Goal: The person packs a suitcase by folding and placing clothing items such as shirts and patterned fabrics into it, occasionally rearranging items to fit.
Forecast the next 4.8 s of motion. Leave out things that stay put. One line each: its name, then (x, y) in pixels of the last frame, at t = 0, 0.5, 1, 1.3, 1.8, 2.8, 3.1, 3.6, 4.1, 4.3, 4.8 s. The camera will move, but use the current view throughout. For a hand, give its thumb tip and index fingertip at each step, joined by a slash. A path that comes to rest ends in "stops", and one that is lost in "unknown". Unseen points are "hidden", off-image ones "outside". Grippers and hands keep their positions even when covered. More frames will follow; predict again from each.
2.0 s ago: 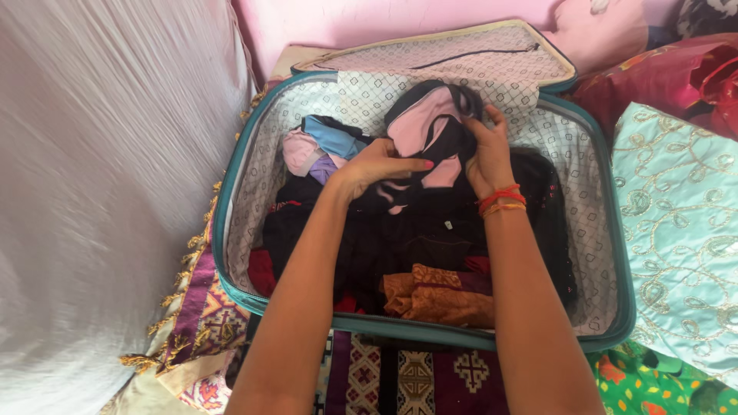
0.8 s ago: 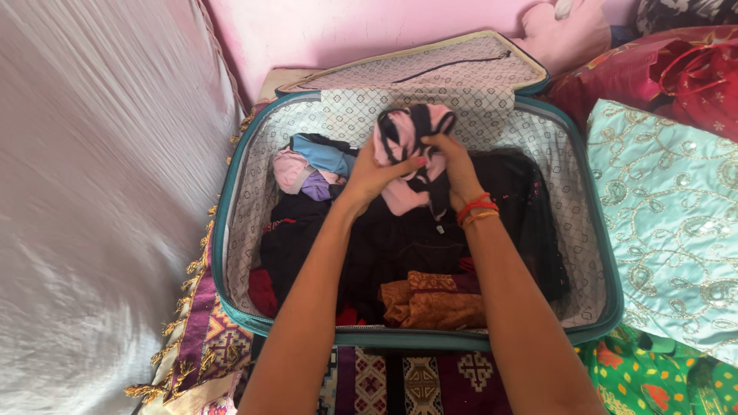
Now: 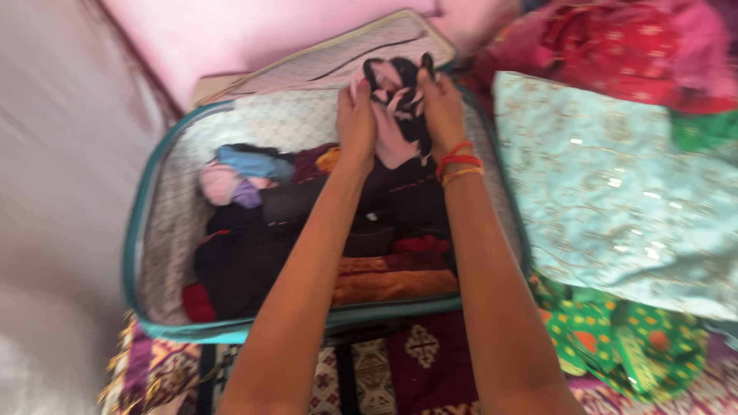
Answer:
pink and black garment: (397, 106) outside outside outside outside outside outside hidden hidden hidden hidden
bright orange patterned garment with ties: (327, 159) (327, 159) (327, 159) (327, 159) (327, 159) (327, 159) (327, 159) (327, 159) (327, 159) (327, 159) (349, 158)
left hand: (364, 83)/(365, 89) outside outside outside outside (717, 117)/outside (527, 106)/(534, 61) (342, 151)/(335, 120) (325, 175)/(312, 158) (326, 177)/(314, 164) (343, 182)/(326, 172)
right hand: (424, 74)/(419, 86) outside outside outside outside outside (534, 85)/(568, 48) (344, 145)/(352, 115) (328, 175)/(344, 154) (329, 183)/(343, 158) (356, 193)/(375, 204)

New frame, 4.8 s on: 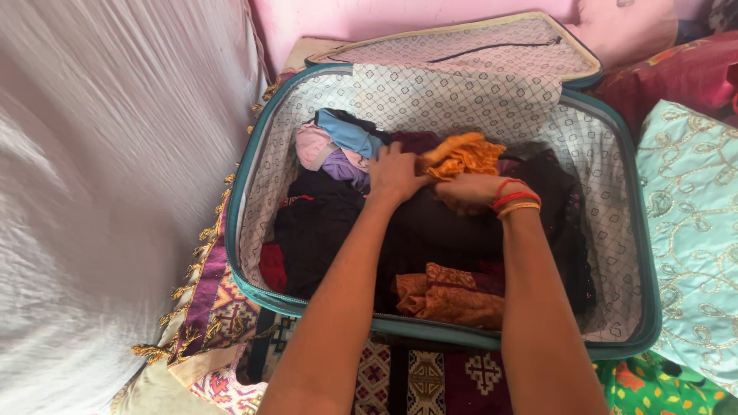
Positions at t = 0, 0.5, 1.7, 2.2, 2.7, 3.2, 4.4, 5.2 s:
bright orange patterned garment with ties: (464, 157) (447, 125) (447, 88) (443, 152) (411, 146) (498, 83) (460, 141) (431, 173)
left hand: (430, 177)/(412, 161) (422, 103)/(424, 113) (379, 99)/(361, 91) (444, 127)/(409, 91) (434, 100)/(442, 88) (384, 99)/(368, 83) (461, 146)/(456, 95) (459, 142)/(461, 138)
right hand: (439, 192)/(456, 209) (443, 163)/(477, 132) (527, 93)/(559, 85) (504, 101)/(488, 117) (444, 185)/(466, 146) (562, 110)/(612, 93) (512, 111)/(509, 90) (519, 97)/(507, 91)

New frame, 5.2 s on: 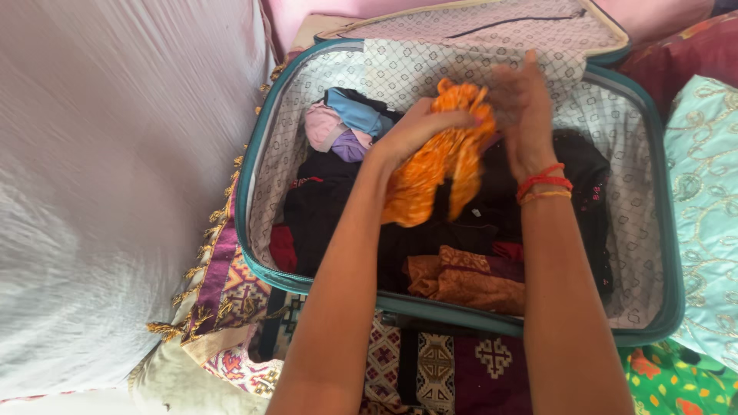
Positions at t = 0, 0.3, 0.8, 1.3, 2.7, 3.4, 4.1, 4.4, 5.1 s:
bright orange patterned garment with ties: (441, 152) (431, 132) (456, 122) (447, 118) (432, 123) (503, 110) (452, 144) (466, 146) (448, 142)
left hand: (470, 119)/(472, 116) (434, 64)/(421, 77) (425, 61)/(415, 82) (431, 84)/(428, 88) (377, 91)/(338, 73) (337, 80)/(338, 61) (389, 128)/(389, 123) (438, 120)/(440, 117) (431, 111)/(429, 122)
right hand: (535, 71)/(522, 66) (432, 123)/(438, 94) (465, 110)/(477, 88) (509, 77)/(496, 94) (557, 105)/(625, 98) (693, 115)/(721, 113) (435, 142)/(438, 136) (492, 114)/(499, 109) (448, 140)/(455, 130)

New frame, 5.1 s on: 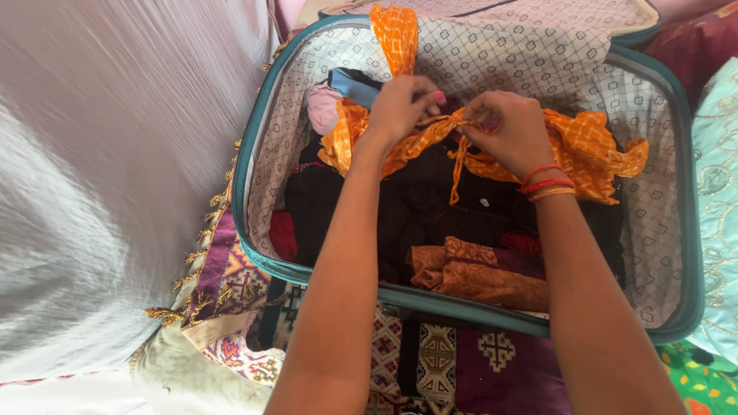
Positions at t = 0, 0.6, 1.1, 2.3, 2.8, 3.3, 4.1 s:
left hand: (444, 96)/(441, 108) (454, 110)/(452, 108) (431, 58)/(438, 65) (462, 106)/(456, 102) (442, 58)/(447, 63) (452, 81)/(442, 88) (436, 65)/(433, 71)
right hand: (461, 126)/(469, 115) (465, 121)/(474, 109) (464, 128)/(458, 144) (465, 108)/(474, 102) (476, 107)/(474, 105) (486, 101)/(491, 95) (494, 77)/(496, 108)

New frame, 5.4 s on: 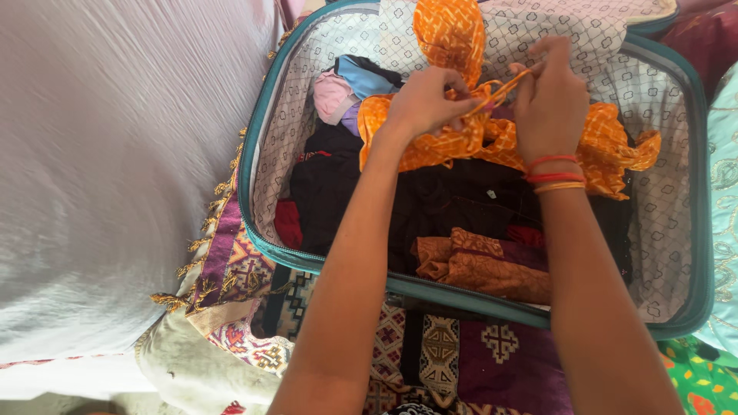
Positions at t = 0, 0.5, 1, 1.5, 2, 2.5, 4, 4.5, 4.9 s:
bright orange patterned garment with ties: (482, 124) (481, 123) (472, 121) (477, 131) (532, 87) (488, 105) (471, 119) (504, 93) (501, 113)
left hand: (482, 99)/(464, 105) (474, 110)/(459, 101) (450, 44)/(456, 47) (462, 7)/(487, 43) (518, 88)/(492, 58) (485, 55)/(464, 48) (445, 47)/(440, 13) (431, 30)/(406, 26) (482, 106)/(478, 69)
right hand: (510, 64)/(530, 56) (493, 94)/(495, 92) (594, 71)/(607, 72) (476, 153)/(479, 122) (551, 71)/(575, 43) (496, 121)/(508, 90) (466, 143)/(459, 139) (552, 58)/(548, 80) (510, 73)/(515, 65)

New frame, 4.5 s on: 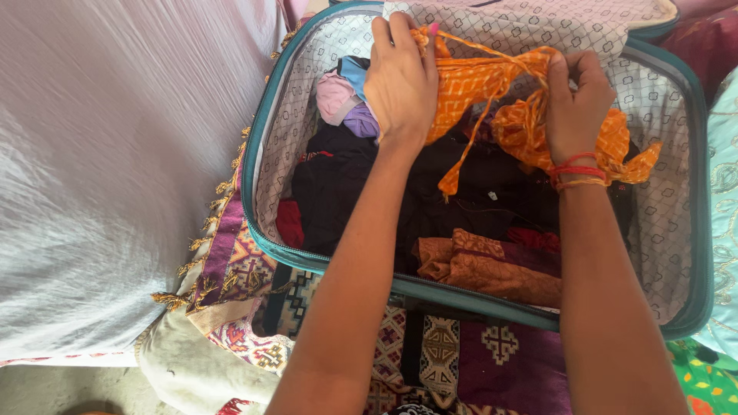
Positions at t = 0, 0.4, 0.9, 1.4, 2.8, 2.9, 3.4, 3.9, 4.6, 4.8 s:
bright orange patterned garment with ties: (507, 95) (505, 114) (520, 105) (522, 127) (517, 80) (516, 85) (516, 120) (509, 121) (511, 128) (512, 131)
left hand: (436, 30)/(410, 26) (486, 106)/(482, 70) (470, 54)/(472, 48) (490, 82)/(490, 89) (438, 26)/outside (436, 27)/outside (470, 62)/(439, 9) (450, 42)/(420, 7) (481, 96)/(479, 88) (482, 105)/(472, 92)
right hand: (556, 60)/(552, 81) (514, 74)/(519, 67) (588, 49)/(587, 64) (590, 58)/(612, 65) (591, 80)/(598, 75) (597, 67)/(609, 68) (491, 113)/(493, 91) (491, 111)/(497, 101) (494, 102)/(505, 96) (497, 105)/(498, 97)

